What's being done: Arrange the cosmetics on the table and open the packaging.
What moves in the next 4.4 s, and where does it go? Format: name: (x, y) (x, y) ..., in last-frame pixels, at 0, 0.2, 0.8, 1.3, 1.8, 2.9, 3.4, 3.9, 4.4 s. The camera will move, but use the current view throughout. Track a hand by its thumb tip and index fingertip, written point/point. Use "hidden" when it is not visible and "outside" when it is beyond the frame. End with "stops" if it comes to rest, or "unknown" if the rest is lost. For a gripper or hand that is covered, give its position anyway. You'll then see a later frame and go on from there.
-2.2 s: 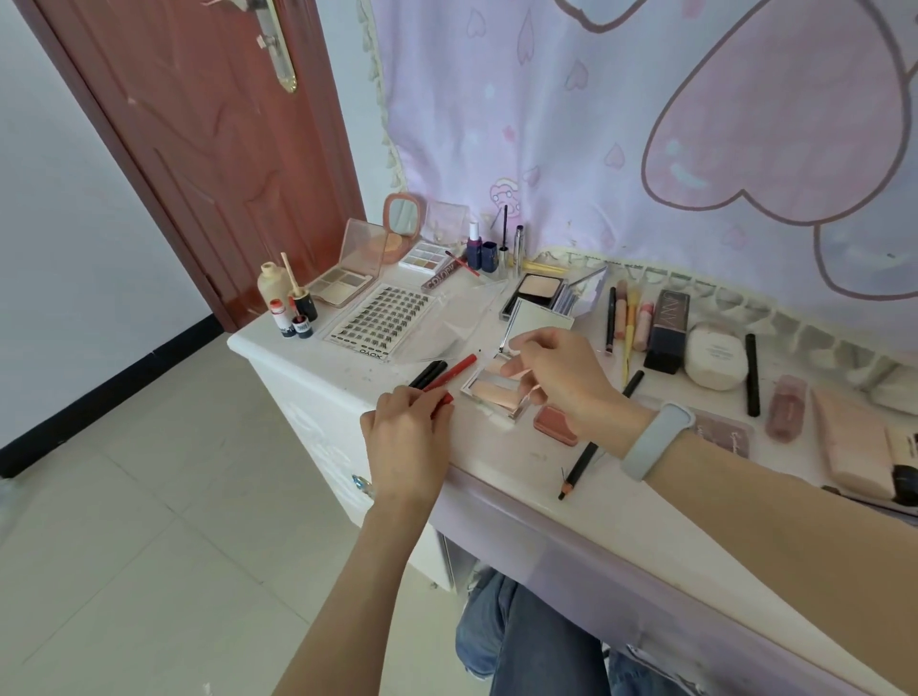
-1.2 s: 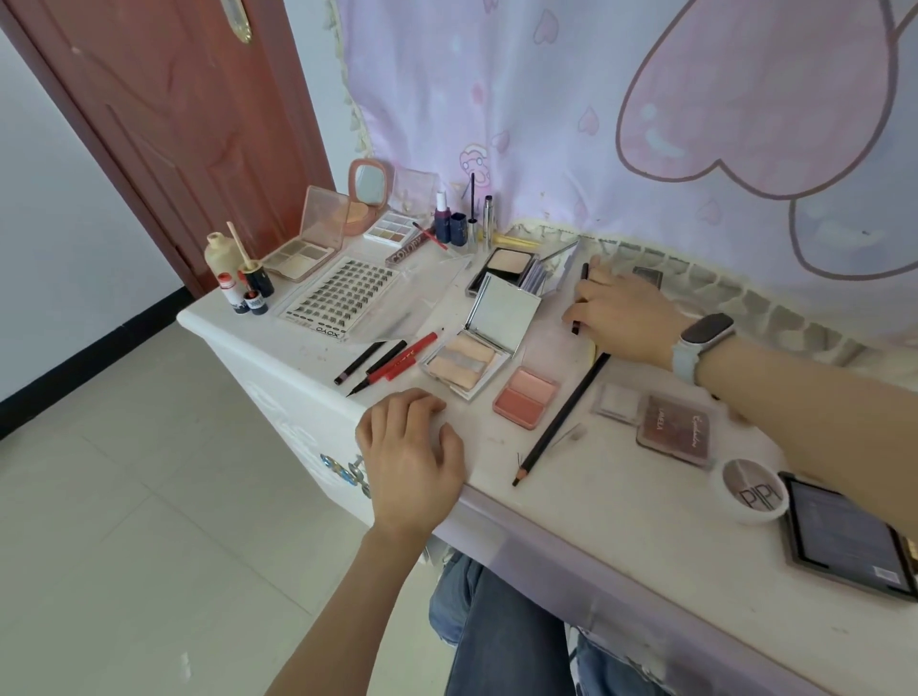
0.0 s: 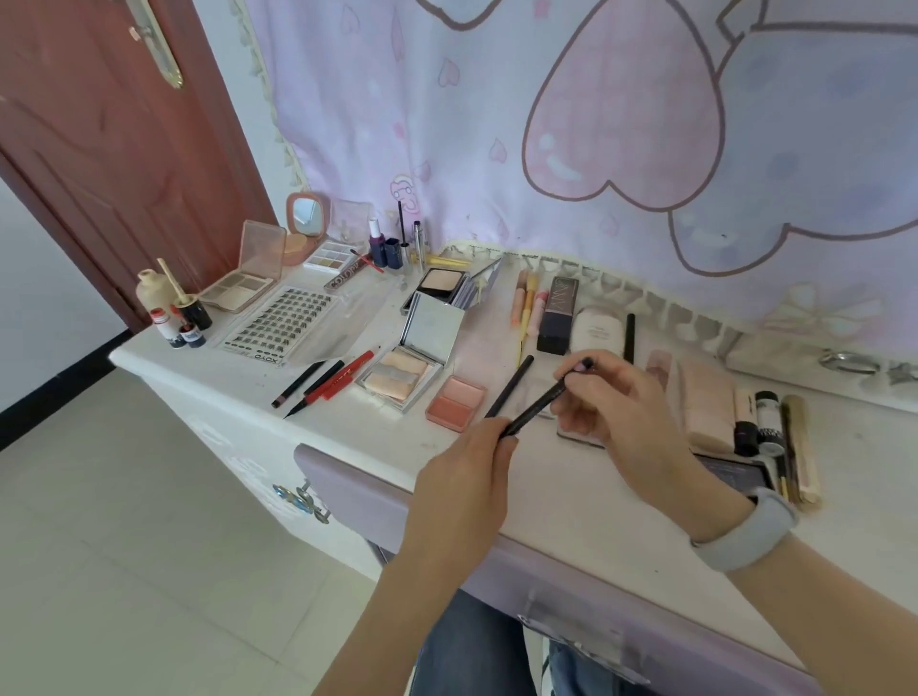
slim black makeup pen: (546, 399) (548, 426) (579, 419) (587, 405) (505, 413) (540, 406) stops
black pen cap: hidden hidden hidden hidden hidden (512, 419) (529, 441) stops
small clear compact with white powder: (541, 400) (541, 400) (541, 400) (541, 400) (541, 400) (540, 397) (571, 386) (603, 427) (570, 438)
left hand: (511, 432)/(513, 421) (510, 445)/(518, 430) (556, 445)/(538, 397) (490, 425)/(484, 428) (449, 436)/(466, 384) (491, 434)/(484, 436) (498, 410)/(488, 400) (581, 466)/(577, 417) (567, 458)/(554, 408)
right hand: (565, 377)/(553, 380) (561, 408)/(541, 413) (588, 389)/(576, 397) (605, 363)/(600, 364) (513, 366)/(515, 369) (525, 401)/(528, 374) (550, 394)/(548, 360) (611, 428)/(611, 412) (584, 448)/(576, 430)

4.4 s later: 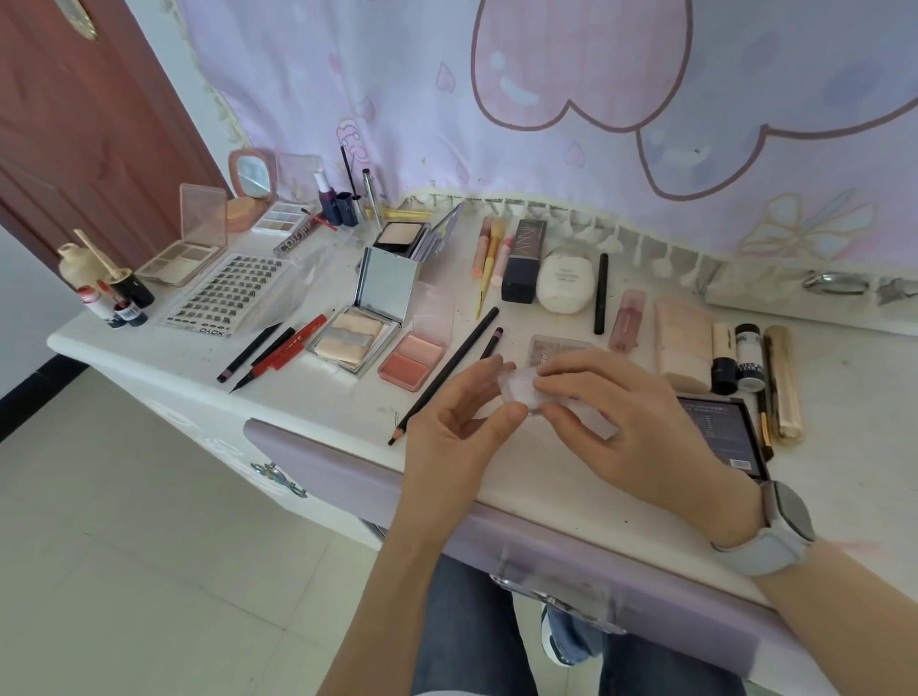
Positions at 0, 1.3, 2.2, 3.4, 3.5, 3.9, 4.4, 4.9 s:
small clear compact with white powder: (525, 389) (504, 403) (476, 416) (469, 403) stops
four-colour eyeshadow palette: (555, 352) (555, 352) hidden (545, 348) (536, 358) (508, 413) (493, 403) (508, 415)
left hand: (523, 411)/(508, 358) (485, 391)/(504, 363) (486, 455)/(456, 410) (485, 430)/(459, 387) (482, 406)/(478, 376) (506, 389)/(519, 368) (534, 433)/(490, 375) (551, 439)/(503, 395)
right hand: (542, 398)/(536, 381) (546, 359)/(528, 355) (494, 347)/(500, 366) (540, 381)/(531, 286) (534, 397)/(536, 280) (513, 455)/(509, 305) (527, 429)/(504, 403) (544, 439)/(517, 422)

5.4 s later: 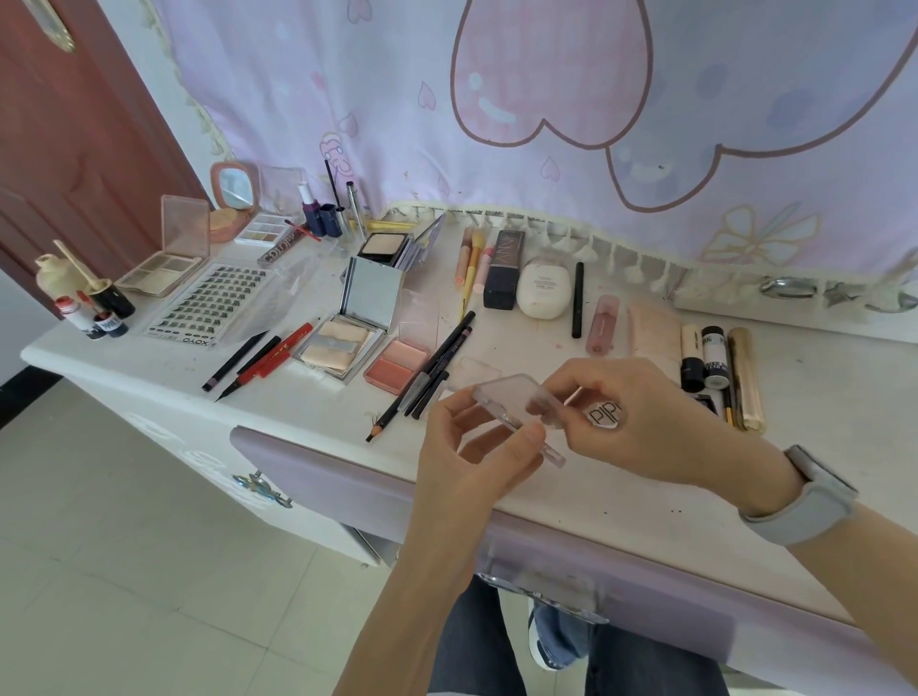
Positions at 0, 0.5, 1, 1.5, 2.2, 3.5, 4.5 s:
four-colour eyeshadow palette: (518, 416) (513, 429) (517, 440) stops
peach lip gloss tube: (462, 265) (462, 265) (462, 265) (462, 265) hidden (467, 234) (497, 276)
mauve lip gloss cap with wand: (468, 235) (468, 235) (468, 235) (468, 235) hidden hidden (439, 294)
left hand: (552, 432)/(503, 389) (527, 448)/(464, 378) (538, 489)/(481, 420) (485, 417)/(443, 377) (335, 401)/(295, 381) (340, 392)/(300, 381) (393, 291)/(389, 271)
right hand: (543, 411)/(522, 411) (556, 343)/(545, 355) (544, 352)/(537, 356) (535, 314)/(522, 317) (455, 269)/(462, 270) (473, 234)/(471, 227) (540, 261)/(528, 270)

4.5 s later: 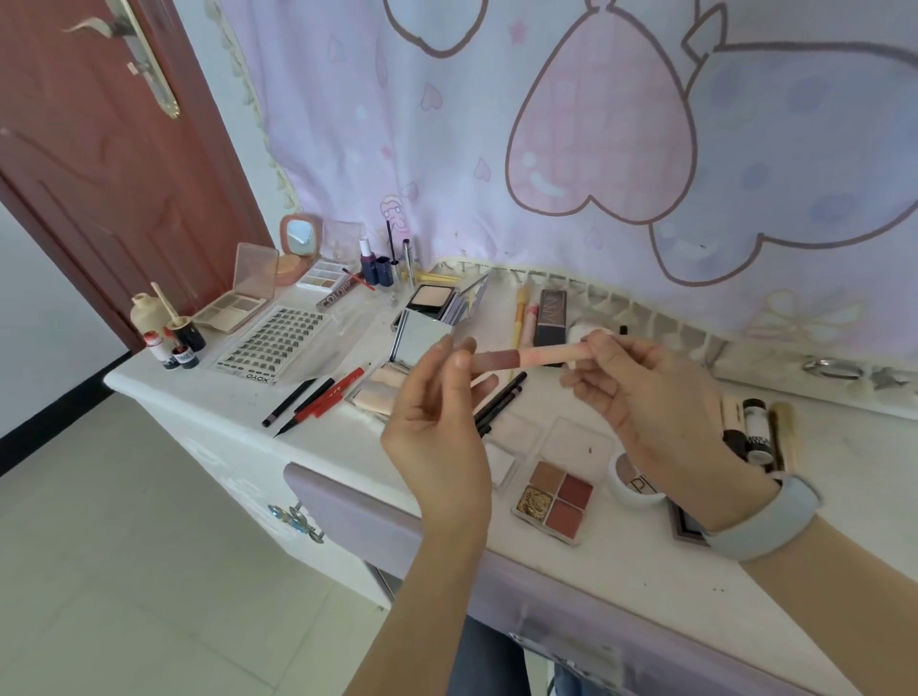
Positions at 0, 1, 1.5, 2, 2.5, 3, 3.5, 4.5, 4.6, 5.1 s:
peach lip gloss tube: (555, 354) (531, 372) (551, 405) (578, 399) (641, 334) (588, 380) (574, 380) stops
mauve lip gloss cap with wand: (495, 360) (477, 390) (504, 400) (520, 415) (489, 357) (546, 381) stops
yellow makeup brush: (519, 316) (519, 316) (519, 316) (519, 316) (519, 316) (519, 316) (519, 316) (517, 334) (517, 337) (520, 223)
left hand: (454, 356)/(452, 339) (442, 368)/(484, 394) (518, 411)/(523, 387) (532, 420)/(534, 407) (488, 352)/(497, 357) (542, 381)/(554, 376) (541, 386)/(552, 379) (475, 283)/(473, 275) (468, 285)/(468, 280) (519, 247)/(494, 228)
right hand: (588, 334)/(576, 341) (564, 353)/(561, 357) (562, 390)/(563, 431) (594, 386)/(571, 392) (631, 353)/(624, 342) (581, 378)/(581, 395) (566, 379)/(565, 393) (511, 287)/(527, 293) (513, 298)/(531, 301) (523, 161)/(526, 156)

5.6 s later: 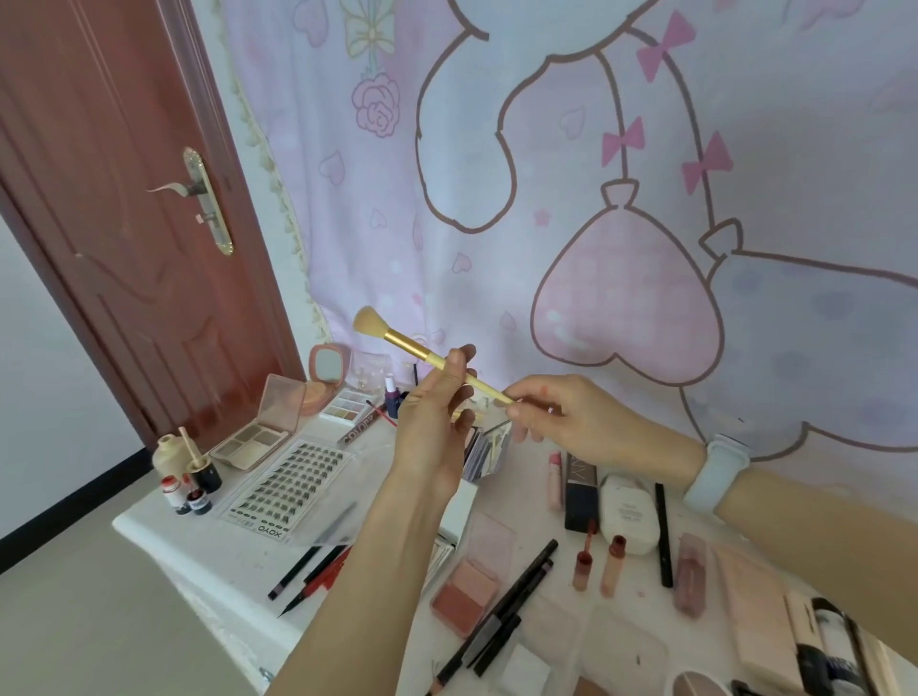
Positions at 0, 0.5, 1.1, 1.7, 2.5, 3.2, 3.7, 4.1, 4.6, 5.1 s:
yellow makeup brush: (433, 359) (465, 347) (449, 383) (465, 418) stops
pink lip balm tube: (555, 484) (555, 484) (555, 484) (555, 484) (560, 472) (555, 545) outside outside (588, 686) outside
pink lip balm cap: hidden hidden hidden hidden hidden (587, 498) (566, 621) outside (526, 686) (531, 660)
left hand: (459, 350)/(480, 346) (279, 464)/(258, 445) (220, 533)/(216, 533) (225, 541)/(209, 530) (378, 629)/(341, 583) (383, 630)/(351, 579) (469, 687)/(473, 621) outside (545, 691)/outside outside
right hand: (502, 404)/(497, 418) (513, 365)/(518, 386) (489, 383)/(497, 395) (542, 420)/(557, 431) (533, 499)/(523, 447) (595, 453)/(532, 546) outside/(513, 678) (594, 679)/outside (622, 673)/(619, 676) outside

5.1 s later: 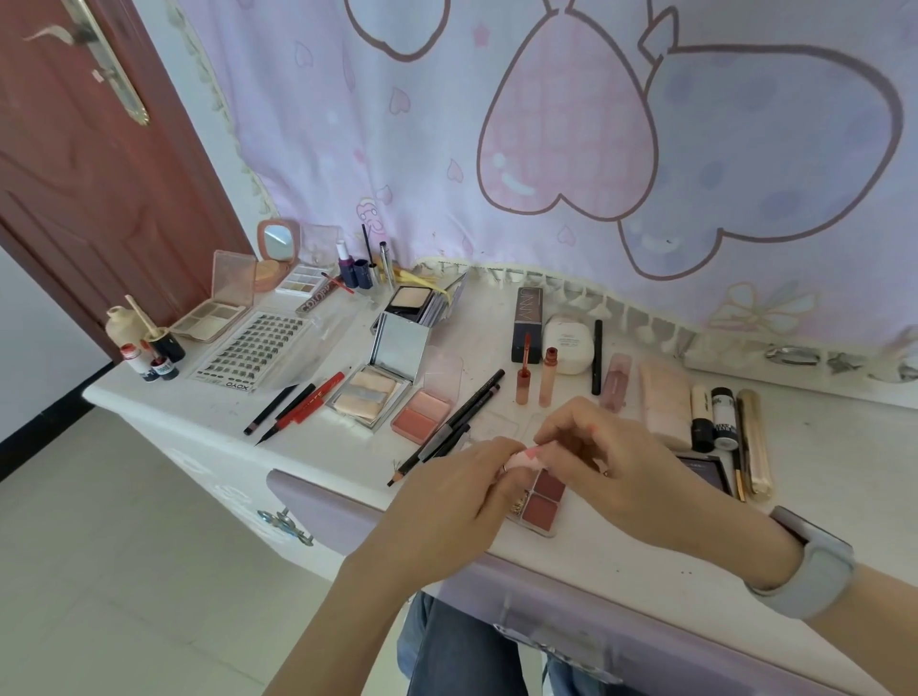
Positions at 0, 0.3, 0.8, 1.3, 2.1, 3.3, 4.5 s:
pink lip balm tube: (528, 459) (547, 452) (612, 383) (653, 311) (495, 329) (492, 334) hidden
pink lip balm cap: (469, 437) (472, 428) (477, 415) (482, 327) (473, 337) (476, 343) hidden
square foundation bottle with black cap: (528, 324) (528, 324) (528, 324) (528, 324) (528, 324) (527, 320) (546, 223)
left hand: (536, 463)/(534, 456) (549, 460)/(551, 439) (481, 409)/(501, 408) (492, 318)/(492, 306) (471, 318)/(475, 319) (462, 309)/(456, 293) (538, 269)/(526, 214)
right hand: (534, 445)/(532, 449) (547, 444)/(550, 447) (628, 384)/(636, 379) (645, 332)/(635, 317) (486, 337)/(493, 329) (513, 356)/(498, 320) (555, 192)/(536, 179)

